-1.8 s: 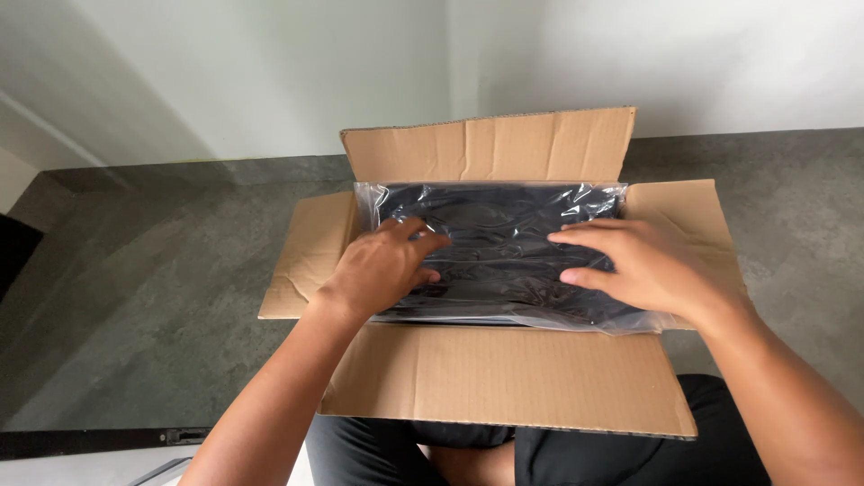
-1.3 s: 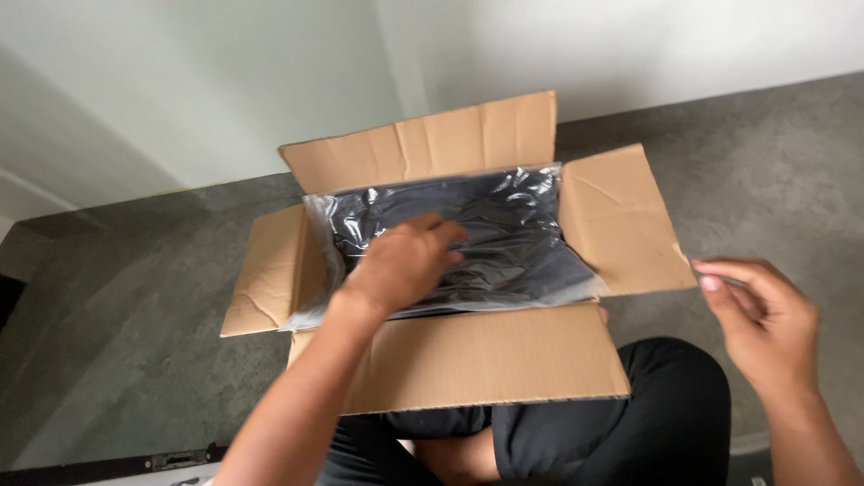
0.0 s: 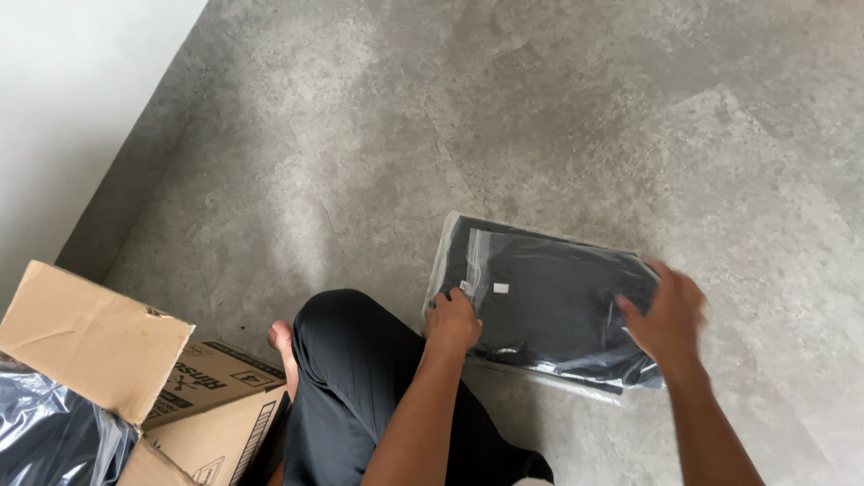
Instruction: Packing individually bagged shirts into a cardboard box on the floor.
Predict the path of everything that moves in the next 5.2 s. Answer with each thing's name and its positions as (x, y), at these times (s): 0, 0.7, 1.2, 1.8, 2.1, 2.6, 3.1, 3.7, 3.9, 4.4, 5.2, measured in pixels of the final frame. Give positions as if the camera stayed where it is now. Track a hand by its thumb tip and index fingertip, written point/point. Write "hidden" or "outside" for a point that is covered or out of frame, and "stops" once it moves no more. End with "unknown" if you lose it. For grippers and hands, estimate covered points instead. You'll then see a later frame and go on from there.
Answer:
left hand: (476, 322)/(456, 300) (476, 321)/(445, 296) (472, 318)/(459, 322) (466, 331)/(459, 342) (467, 314)/(457, 322) (465, 308)/(459, 320) (462, 308)/(461, 320) (461, 306)/(460, 320) (463, 304)/(461, 321) (463, 311)/(459, 325) (464, 313)/(460, 327)
right hand: (623, 305)/(650, 264) (487, 223)/(488, 217) (506, 212)/(506, 206) (492, 216)/(492, 211) (491, 216)/(491, 213) (479, 263)/(480, 256) (479, 272)/(481, 266) (475, 268)/(479, 267) (477, 276)/(481, 274) (475, 256)/(475, 249) (483, 218)/(485, 219)

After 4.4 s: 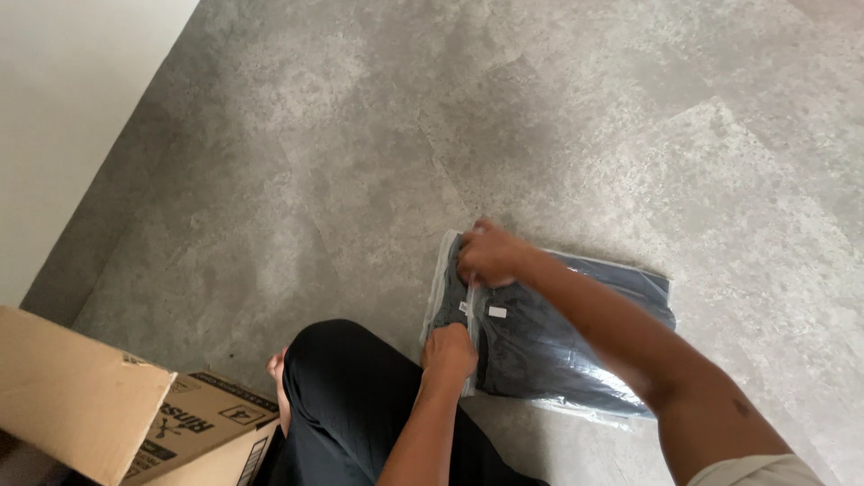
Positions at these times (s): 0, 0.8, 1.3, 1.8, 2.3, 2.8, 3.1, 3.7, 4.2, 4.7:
black shirt in clear plastic bag: (570, 332) (564, 332) (569, 332) (574, 329) (565, 343) (568, 351) (568, 355) (439, 360) outside outside
left hand: (464, 341)/(460, 357) (465, 343)/(462, 359) (469, 348)/(466, 353) (478, 349)/(482, 315) (473, 352)/(473, 310) (484, 358)/(474, 305) (476, 373)/(467, 305) (290, 480)/(267, 371) outside outside
right hand: (476, 284)/(476, 277) (483, 245)/(486, 246) (481, 245)/(473, 211) (666, 322)/(711, 317) (642, 368)/(664, 361) (647, 369)/(670, 341) (651, 371)/(654, 344) (578, 325)/(572, 281) (62, 412)/outside outside

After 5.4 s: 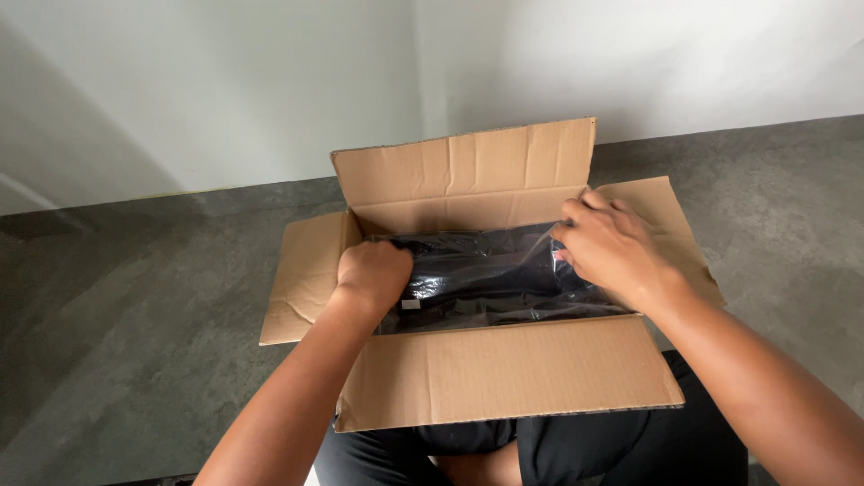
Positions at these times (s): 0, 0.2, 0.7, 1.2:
left hand: (374, 276)/(389, 272) (385, 270)/(401, 257) (426, 315)/(413, 308) (421, 292)/(411, 294)
right hand: (566, 256)/(564, 239) (555, 267)/(557, 266) (551, 296)/(534, 305) (535, 295)/(542, 297)

